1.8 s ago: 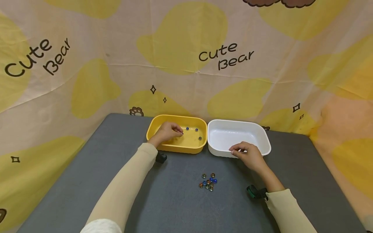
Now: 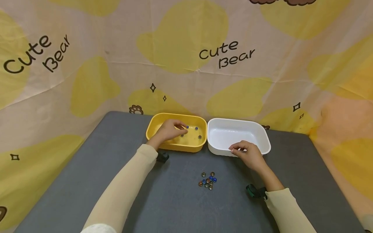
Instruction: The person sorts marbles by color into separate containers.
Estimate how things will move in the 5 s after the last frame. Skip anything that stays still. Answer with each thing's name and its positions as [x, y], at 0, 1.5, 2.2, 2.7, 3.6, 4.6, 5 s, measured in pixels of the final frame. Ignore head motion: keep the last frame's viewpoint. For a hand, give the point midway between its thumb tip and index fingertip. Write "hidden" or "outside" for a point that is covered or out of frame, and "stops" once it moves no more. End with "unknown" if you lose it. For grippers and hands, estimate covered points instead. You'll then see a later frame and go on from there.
blue glass marble: [211, 178] [211, 178] [211, 178] [211, 178] [212, 175] [200, 149] [191, 138]
left hand: [185, 130] [210, 170] [210, 178] [210, 179] [209, 176] [197, 149] [189, 140]

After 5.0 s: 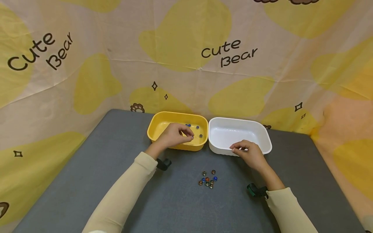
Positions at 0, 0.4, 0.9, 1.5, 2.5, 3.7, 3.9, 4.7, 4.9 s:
blue glass marble: [193, 137] [187, 132] [185, 129] [183, 132] [182, 127] stops
left hand: [191, 138] [185, 133] [184, 130] [182, 133] [183, 127] [209, 155] [213, 163] [216, 179] [215, 180]

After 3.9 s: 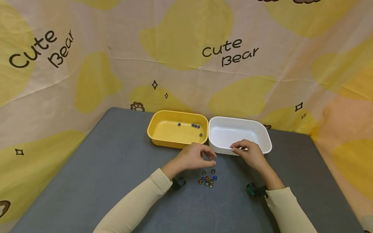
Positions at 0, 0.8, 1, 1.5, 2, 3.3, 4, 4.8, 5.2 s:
blue glass marble: [214, 177] [216, 177] [216, 177] [217, 178] [217, 177] [208, 146] [191, 129] [186, 132] [186, 133]
left hand: [213, 162] [216, 178] [215, 179] [215, 180] [215, 178] [205, 147] [189, 130] [184, 132] [184, 133]

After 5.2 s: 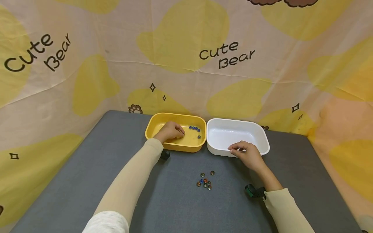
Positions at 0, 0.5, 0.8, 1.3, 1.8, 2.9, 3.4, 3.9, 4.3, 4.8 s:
blue glass marble: [183, 136] [184, 128] stops
blue glass marble: [202, 181] [202, 181] [202, 181] [202, 181] [202, 181] [203, 180] [203, 180] [202, 168] [198, 153] [193, 138]
left hand: [182, 135] [183, 129] [185, 130] [192, 140] [198, 164] [201, 182] [201, 182] [199, 168] [195, 154] [190, 140]

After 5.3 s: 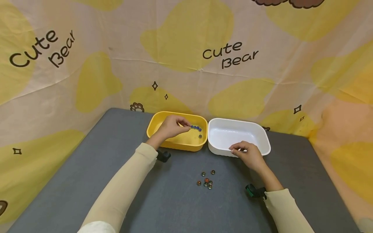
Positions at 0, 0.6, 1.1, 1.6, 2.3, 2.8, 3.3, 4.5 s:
blue glass marble: [190, 128] [185, 127] [183, 130] [183, 131] [187, 126] stops
left hand: [188, 128] [183, 127] [181, 130] [181, 131] [183, 129] [183, 138] [181, 144] [180, 144]
right hand: [229, 151] [229, 150] [229, 150] [229, 150] [229, 151] [229, 150] [230, 149] [212, 169]

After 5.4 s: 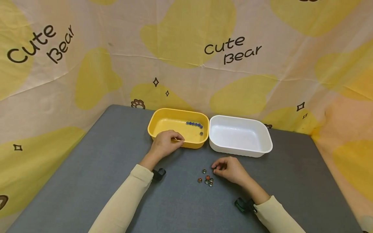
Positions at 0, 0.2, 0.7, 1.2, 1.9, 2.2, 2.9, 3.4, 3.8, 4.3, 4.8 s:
red-orange glass marble: [214, 170] [214, 169] [214, 169] [213, 168] [227, 148] [232, 134] [230, 131] [230, 134] [230, 135] [224, 136] [224, 136]
right hand: [212, 171] [212, 171] [213, 171] [212, 169] [225, 149] [230, 137] stops

